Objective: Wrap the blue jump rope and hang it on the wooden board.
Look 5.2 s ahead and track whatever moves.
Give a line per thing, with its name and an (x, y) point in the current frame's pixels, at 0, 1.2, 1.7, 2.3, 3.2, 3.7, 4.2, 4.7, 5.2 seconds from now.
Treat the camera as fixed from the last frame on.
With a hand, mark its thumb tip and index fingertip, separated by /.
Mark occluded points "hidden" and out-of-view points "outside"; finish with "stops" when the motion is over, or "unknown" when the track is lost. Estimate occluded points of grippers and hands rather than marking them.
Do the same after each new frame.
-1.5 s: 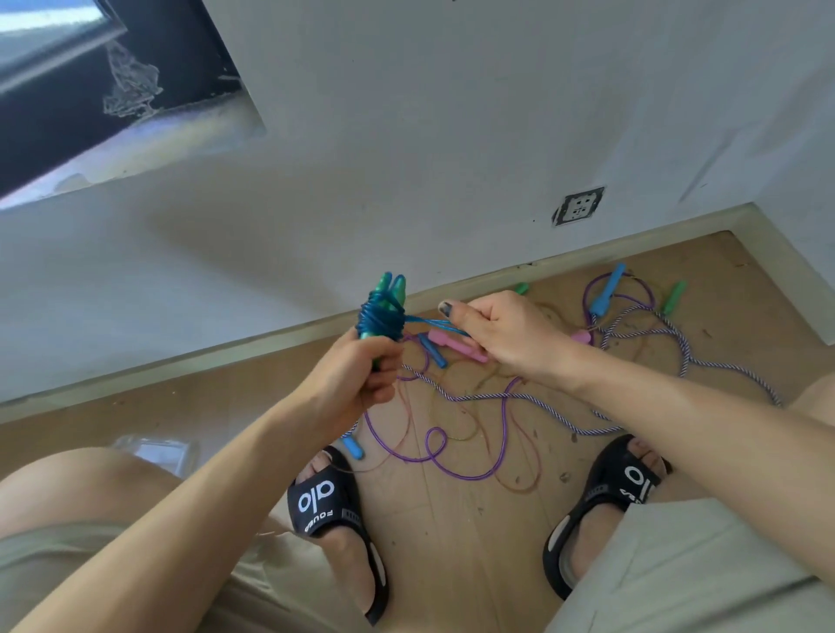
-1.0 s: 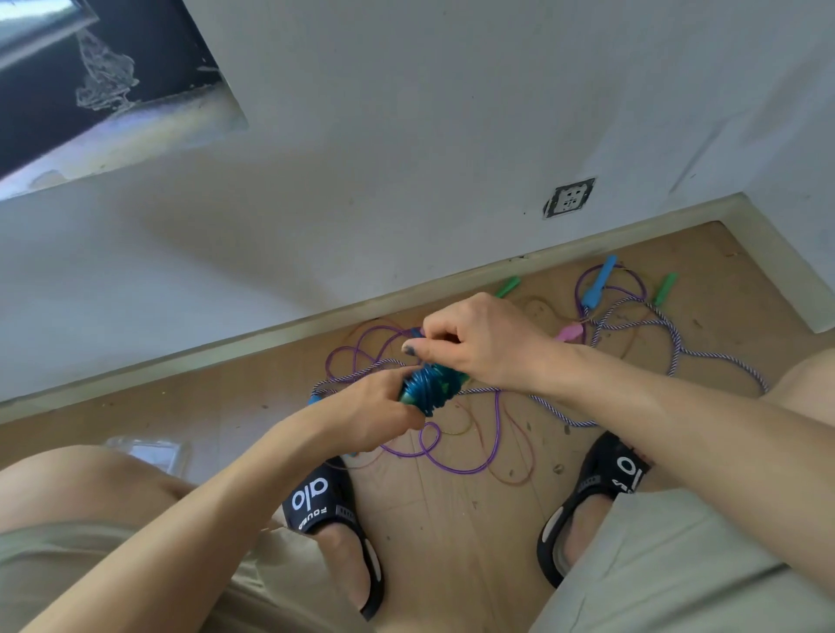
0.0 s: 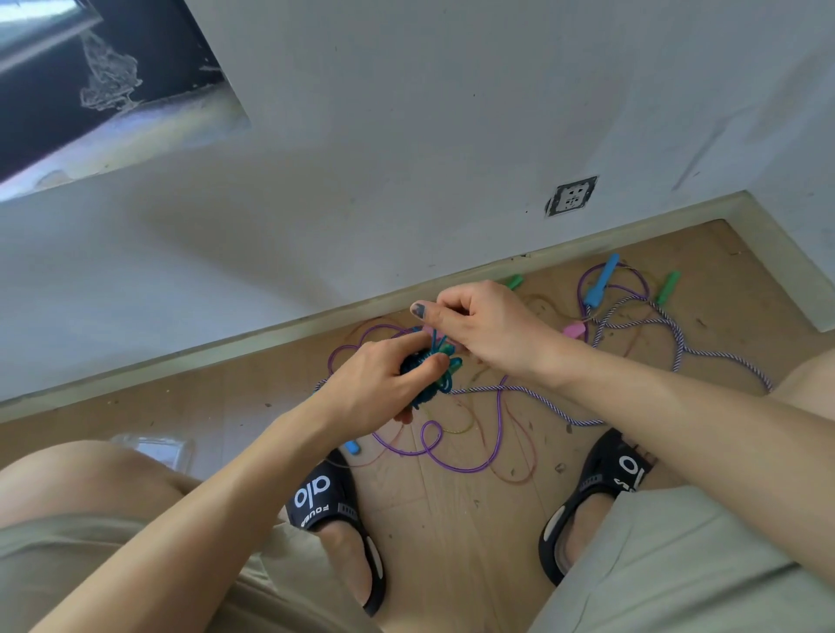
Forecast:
blue jump rope with green handles: (428, 371) (403, 330) (400, 334) (381, 337) (410, 328) (411, 326) (411, 324) (402, 319) (405, 323)
left hand: (448, 352)/(445, 364) (419, 319)/(397, 341) (384, 315)/(396, 320) (366, 317)/(381, 336) (409, 317)/(411, 323) (416, 319)/(411, 322) (422, 318)/(413, 323) (403, 308)/(403, 316) (406, 314)/(408, 321)
right hand: (414, 302)/(453, 334) (453, 265)/(458, 275) (441, 302)/(439, 297) (424, 340)/(419, 338) (431, 317)/(439, 309) (432, 312)/(434, 309) (440, 310)/(443, 313) (428, 338)/(419, 299) (431, 321)/(420, 302)

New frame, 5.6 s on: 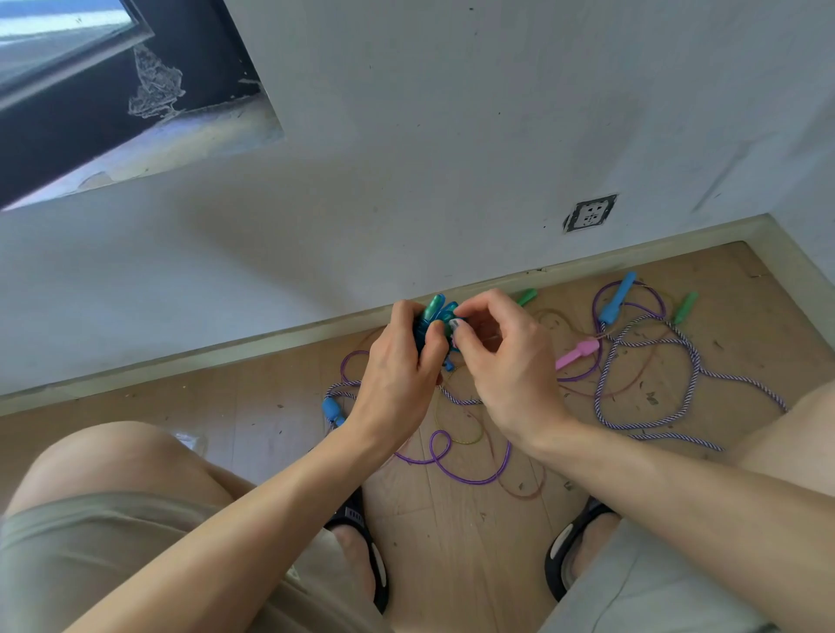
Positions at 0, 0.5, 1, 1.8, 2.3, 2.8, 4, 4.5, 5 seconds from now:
blue jump rope with green handles: (432, 322) (430, 319) (437, 320) (435, 329) (431, 327) (425, 330) (428, 334) (435, 348) (437, 347)
left hand: (437, 320)/(434, 328) (440, 318)/(433, 323) (445, 318)/(438, 327) (455, 332)/(431, 322) (448, 331)/(427, 320) (449, 335)/(420, 321) (447, 339)/(422, 324) (447, 355)/(420, 334) (448, 359)/(421, 333)
right hand: (458, 320)/(458, 320) (456, 315)/(458, 309) (459, 312)/(461, 311) (447, 327)/(459, 328) (447, 319)/(456, 304) (443, 325)/(440, 312) (444, 332)/(442, 321) (456, 350)/(443, 350) (449, 348)/(443, 350)

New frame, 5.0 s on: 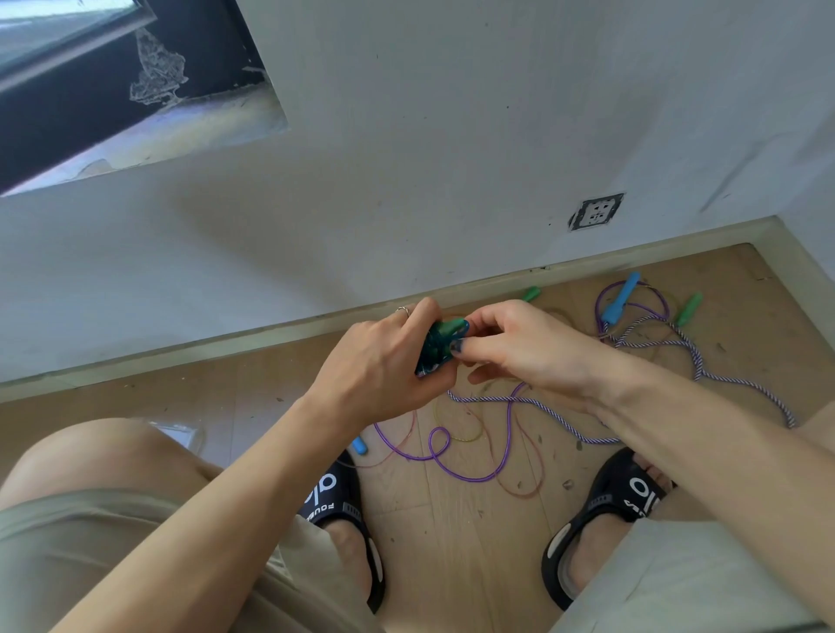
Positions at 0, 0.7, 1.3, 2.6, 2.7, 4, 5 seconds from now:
blue jump rope with green handles: (440, 345) (434, 341) (432, 336) (448, 365) (449, 351) outside hidden
left hand: (451, 357)/(424, 330) (459, 345)/(418, 334) (452, 343)/(420, 331) (464, 371)/(440, 378) (474, 350)/(458, 361) unknown
right hand: (452, 346)/(446, 347) (452, 332)/(454, 326) (447, 316)/(451, 301) (436, 283)/(441, 275) (442, 270)/(452, 266) unknown

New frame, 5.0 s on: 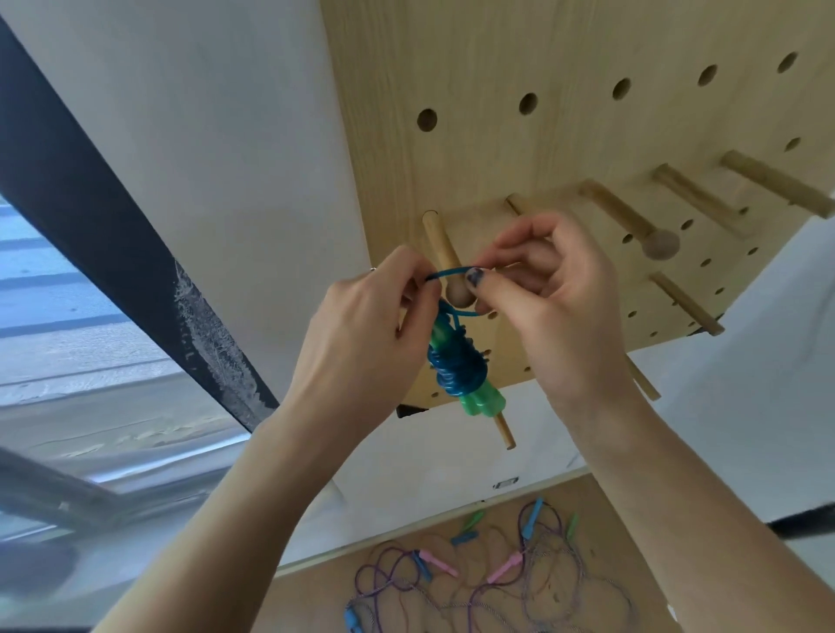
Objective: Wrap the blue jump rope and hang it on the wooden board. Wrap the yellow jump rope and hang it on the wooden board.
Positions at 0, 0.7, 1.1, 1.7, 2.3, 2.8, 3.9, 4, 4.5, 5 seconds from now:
blue jump rope with green handles: (458, 360) (445, 322) (435, 323) (419, 287) hidden hidden hidden hidden hidden hidden
yellow jump rope with blue handles: (480, 555) (480, 555) (480, 555) (480, 555) (480, 555) (480, 555) (451, 585) (450, 585) (465, 512) (444, 549)
left hand: (428, 281)/(433, 296) (428, 261)/(438, 267) (435, 276)/(434, 271) (448, 504)/(445, 512) (443, 565)/(443, 560) (425, 599)/(429, 579) (437, 629)/(442, 589) (445, 623)/(448, 606) (446, 620)/(433, 631) (448, 615)/(446, 629)
right hand: (474, 276)/(497, 249) (466, 251)/(464, 242) (482, 271)/(465, 248) (511, 480)/(511, 471) (472, 584)/(470, 572) (448, 625)/(443, 617) (446, 628)/(432, 622) (448, 625)/(434, 616) (482, 584)/(488, 585) (441, 597)/(442, 608)

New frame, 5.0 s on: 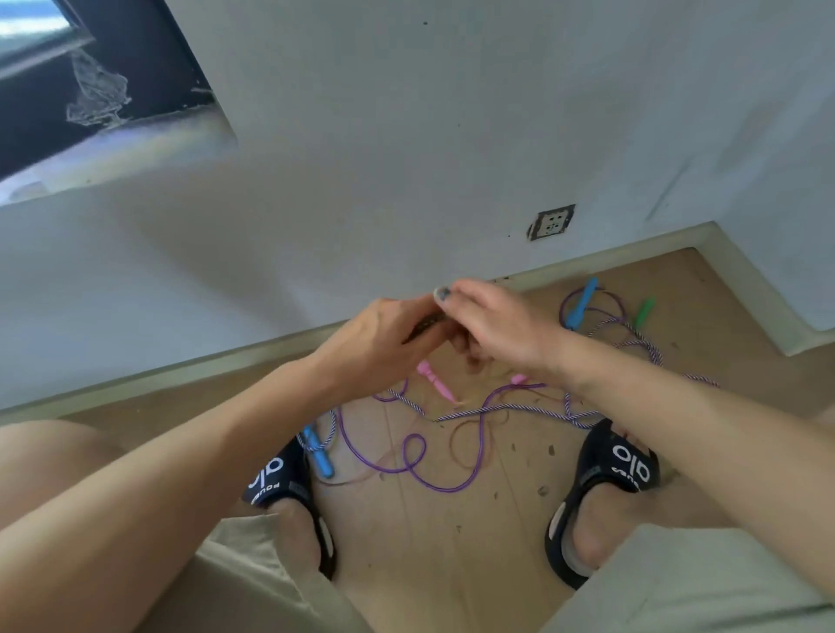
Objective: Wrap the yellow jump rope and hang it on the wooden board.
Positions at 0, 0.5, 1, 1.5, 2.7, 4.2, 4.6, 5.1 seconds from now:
yellow jump rope with blue handles: (446, 342) (443, 303) (434, 311) (428, 288) (430, 311) (427, 302) (441, 282) (431, 297)
left hand: (450, 322)/(446, 341) (421, 309)/(392, 328) (413, 317)/(381, 331) (423, 305)/(391, 313) (418, 315)/(407, 322) (423, 297)/(409, 308) (404, 288)/(382, 303) (404, 294)/(384, 308)
right hand: (435, 287)/(438, 320) (501, 259)/(493, 258) (454, 295)/(474, 303) (452, 277)/(451, 300) (442, 299)/(450, 310) (433, 288)/(434, 316) (575, 220)/(577, 232) (462, 260)/(469, 284)

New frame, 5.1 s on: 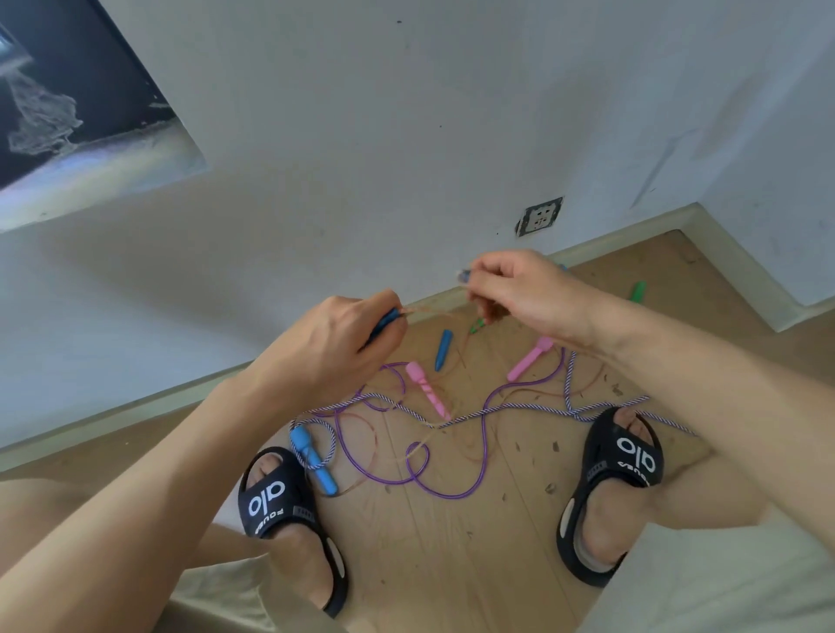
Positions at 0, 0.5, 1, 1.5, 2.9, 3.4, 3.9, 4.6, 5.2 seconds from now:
yellow jump rope with blue handles: (428, 316) (424, 332) (425, 320) (426, 329) (425, 347) (424, 333) (434, 322) (435, 346) (425, 354)
left hand: (400, 315)/(380, 332) (418, 320)/(402, 331) (396, 318)/(373, 335) (413, 328)/(388, 343) (412, 331)/(388, 346) (417, 332)/(394, 344) (413, 325)/(408, 327) (427, 355)/(410, 335) (424, 352)/(403, 341)
right hand: (458, 274)/(467, 299) (426, 317)/(422, 348) (486, 254)/(525, 283) (435, 302)/(435, 332) (429, 318)/(441, 344) (436, 302)/(427, 337) (468, 276)/(477, 302) (436, 323)/(449, 341) (412, 317)/(425, 349)

